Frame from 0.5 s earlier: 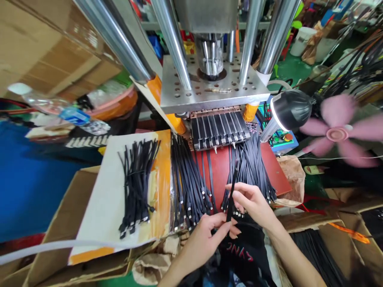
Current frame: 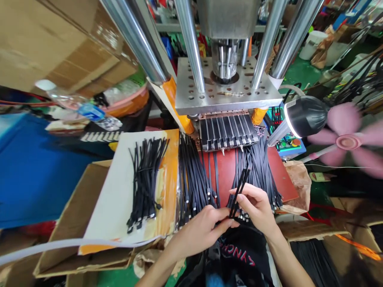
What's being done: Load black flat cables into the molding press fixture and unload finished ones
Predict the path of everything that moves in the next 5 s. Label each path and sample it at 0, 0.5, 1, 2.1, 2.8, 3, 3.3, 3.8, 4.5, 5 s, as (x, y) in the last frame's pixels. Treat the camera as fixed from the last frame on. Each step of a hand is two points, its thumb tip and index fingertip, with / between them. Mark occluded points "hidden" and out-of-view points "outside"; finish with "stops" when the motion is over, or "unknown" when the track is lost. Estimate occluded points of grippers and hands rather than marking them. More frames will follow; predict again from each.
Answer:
pair of black flat cables: (238, 195) (234, 203) (221, 204) (208, 136) (207, 133) (206, 134) (207, 133) stops
pair of black flat cables: hidden hidden hidden hidden hidden hidden hidden hidden (224, 200) (232, 186)
left hand: (236, 222)/(236, 226) (229, 231)/(231, 217) (228, 196)/(230, 201) unknown
right hand: (237, 195)/(228, 198) (230, 205)/(222, 210) (222, 205)/(219, 212) (204, 133)/(215, 138) (211, 125)/(211, 125) (225, 136)/(214, 130) (221, 125)/(214, 119) (227, 136)/(222, 129) (232, 201)/(238, 212) (226, 194)/(225, 199)

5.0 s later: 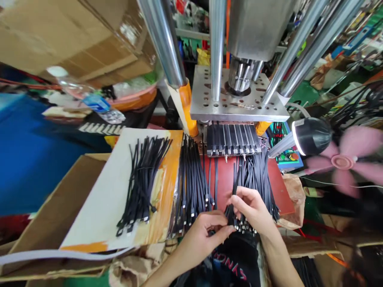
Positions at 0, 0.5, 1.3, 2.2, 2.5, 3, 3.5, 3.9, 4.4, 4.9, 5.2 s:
pair of black flat cables: (233, 195) (232, 204) (218, 179) (227, 136) stops
pair of black flat cables: hidden hidden hidden hidden hidden hidden hidden (230, 185) (224, 198) (237, 214) (235, 194)
left hand: (236, 230)/(224, 244) (238, 192)/(237, 199) (222, 148)/(222, 151) (226, 160)/(230, 149) (231, 164)/(232, 147) (229, 134)/(227, 127) (216, 174)/(211, 177) (206, 184)/(204, 190) (233, 214)/(229, 226) (238, 248)/(226, 264) (238, 190)/(233, 176)
right hand: (229, 203)/(226, 208) (228, 202)/(231, 217) (214, 216)/(223, 225) (224, 131)/(229, 136) (233, 134)/(230, 132) (233, 127)/(229, 125) (245, 175)/(249, 174) (253, 186)/(256, 198) (227, 223)/(234, 237) (237, 205)/(236, 222) (229, 215)/(229, 228)

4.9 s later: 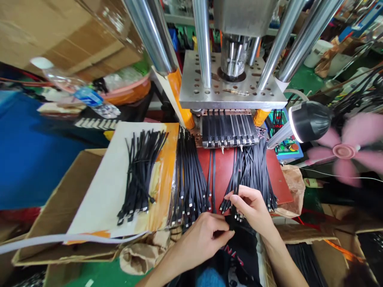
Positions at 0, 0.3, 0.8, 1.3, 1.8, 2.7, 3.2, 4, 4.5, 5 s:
pair of black flat cables: (233, 203) (230, 184) (231, 185) (228, 164) (237, 129) (236, 127) (236, 132) (235, 128) stops
pair of black flat cables: hidden hidden hidden hidden hidden hidden hidden (230, 184) (227, 184) (235, 191)
left hand: (234, 234)/(222, 249) (232, 180)/(229, 166) (234, 177)/(234, 184) (227, 129)/(224, 139) (228, 147)/(234, 140) (241, 147)/(241, 131) (235, 117)/(234, 113) (216, 178)/(211, 184) (225, 185)/(230, 194) (234, 204)/(231, 214)
right hand: (231, 195)/(231, 210) (225, 204)/(225, 216) (229, 186)/(227, 192) (223, 194)/(235, 203) (230, 122)/(237, 131) (246, 131)/(237, 127) (238, 107)/(235, 108) (246, 179)/(250, 189) (232, 217)/(240, 229) (235, 185)/(237, 199)

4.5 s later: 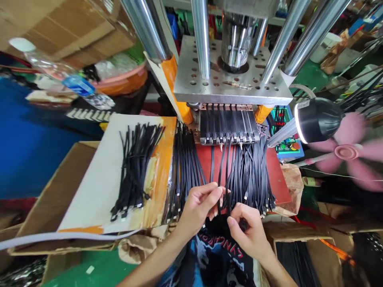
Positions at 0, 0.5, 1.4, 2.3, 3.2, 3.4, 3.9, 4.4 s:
pair of black flat cables: (224, 183) (232, 191) (232, 191) (242, 189) (239, 177) (238, 173) (250, 132) (248, 122)
left hand: (222, 186)/(227, 194) (231, 205)/(228, 214) (235, 181)/(235, 172) (244, 182)/(238, 186) (250, 172)/(245, 179) (247, 163)/(243, 171) (238, 114)/(236, 117) (245, 145)/(248, 136)
right hand: (229, 217)/(236, 231) (232, 186)/(234, 200) (230, 192)/(227, 199) (242, 190)/(236, 189) (232, 179)/(231, 191) (228, 180)/(232, 192) (253, 135)/(260, 145) (246, 117)/(249, 122)

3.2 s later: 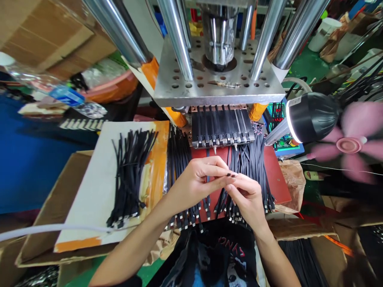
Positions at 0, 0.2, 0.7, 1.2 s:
pair of black flat cables: (231, 183) (230, 178) (243, 132) (241, 122)
left hand: (239, 179)/(237, 185) (238, 168)/(235, 176) (230, 114)/(228, 117) (239, 146)/(242, 136)
right hand: (225, 185)/(225, 197) (221, 186)/(227, 197) (245, 136)/(254, 146) (238, 117)/(242, 122)

